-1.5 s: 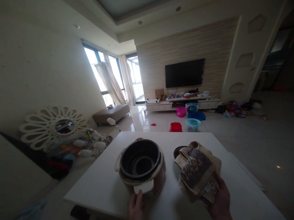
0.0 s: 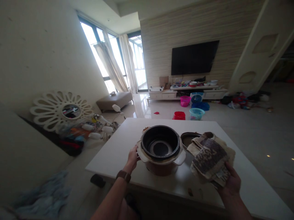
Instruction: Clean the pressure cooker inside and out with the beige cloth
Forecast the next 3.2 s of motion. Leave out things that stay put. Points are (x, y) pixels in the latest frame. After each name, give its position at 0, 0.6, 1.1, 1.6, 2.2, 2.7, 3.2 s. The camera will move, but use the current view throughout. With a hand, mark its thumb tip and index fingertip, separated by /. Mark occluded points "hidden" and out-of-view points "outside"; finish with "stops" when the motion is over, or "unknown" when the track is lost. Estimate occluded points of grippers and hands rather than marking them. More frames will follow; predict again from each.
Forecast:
beige patterned cloth: (210, 159) (210, 152) (177, 129) (155, 150) (152, 145) (158, 155) (151, 146)
pressure cooker with black inner pot: (161, 150) (160, 156) (155, 154) (155, 153) stops
left hand: (138, 145)/(140, 147) (139, 159)/(141, 161) (136, 142)/(139, 143) (140, 137)/(143, 139) (140, 138)/(143, 139) unknown
right hand: (222, 162)/(217, 155) (220, 154)/(215, 147) (175, 134)/(177, 131) (161, 157)/(157, 157) (146, 151)/(145, 145) (167, 161)/(162, 163) (152, 157)/(149, 153)

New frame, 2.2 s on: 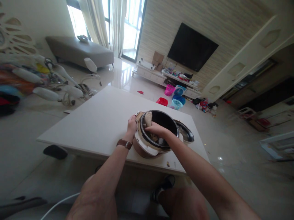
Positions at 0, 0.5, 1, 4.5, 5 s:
beige patterned cloth: (150, 125) (154, 136) (148, 126) (155, 123) (151, 134)
right hand: (144, 131)/(141, 124) (163, 143)/(157, 143) (149, 137)/(144, 133) (163, 133)/(155, 128) (161, 142)/(151, 140)

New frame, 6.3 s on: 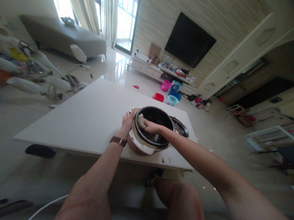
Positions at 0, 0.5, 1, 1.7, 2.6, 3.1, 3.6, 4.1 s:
beige patterned cloth: (151, 125) (152, 129) (147, 129) (149, 121) (156, 136) (149, 121) (156, 134) (151, 120)

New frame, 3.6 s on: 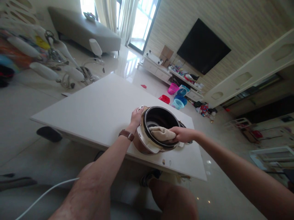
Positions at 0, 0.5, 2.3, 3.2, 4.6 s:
beige patterned cloth: (163, 134) (158, 120) (151, 117) (158, 116) (162, 118)
right hand: (173, 142)/(165, 141) (157, 123)/(156, 114) (146, 128)/(144, 117) (167, 123)/(159, 120) (168, 125)/(161, 124)

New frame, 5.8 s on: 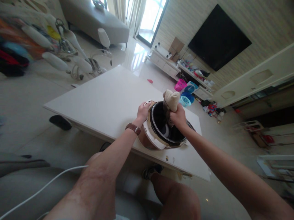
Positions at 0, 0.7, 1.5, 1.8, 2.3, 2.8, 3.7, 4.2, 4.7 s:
beige patterned cloth: (171, 102) (170, 116) (168, 131) (169, 124) (170, 99) (168, 128) (242, 184) outside (201, 175)
left hand: (151, 103)/(151, 105) (151, 102)/(151, 105) (151, 103)/(151, 105) (151, 103)/(151, 105) (151, 103)/(151, 105) (151, 103)/(151, 106) (157, 131)/(157, 126) outside unknown

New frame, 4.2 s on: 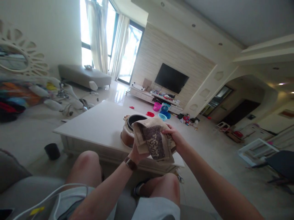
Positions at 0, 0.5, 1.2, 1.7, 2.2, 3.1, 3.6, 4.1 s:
beige patterned cloth: (154, 139) (147, 135) (128, 110) (146, 123) (142, 127) (143, 115) (146, 127) (144, 122)
pressure cooker with black inner pot: (133, 130) (133, 130) (133, 130) (139, 128) stops
right hand: (162, 133)/(161, 124) (162, 132)/(158, 130) (161, 149)/(160, 149) (155, 130)/(155, 130) stops

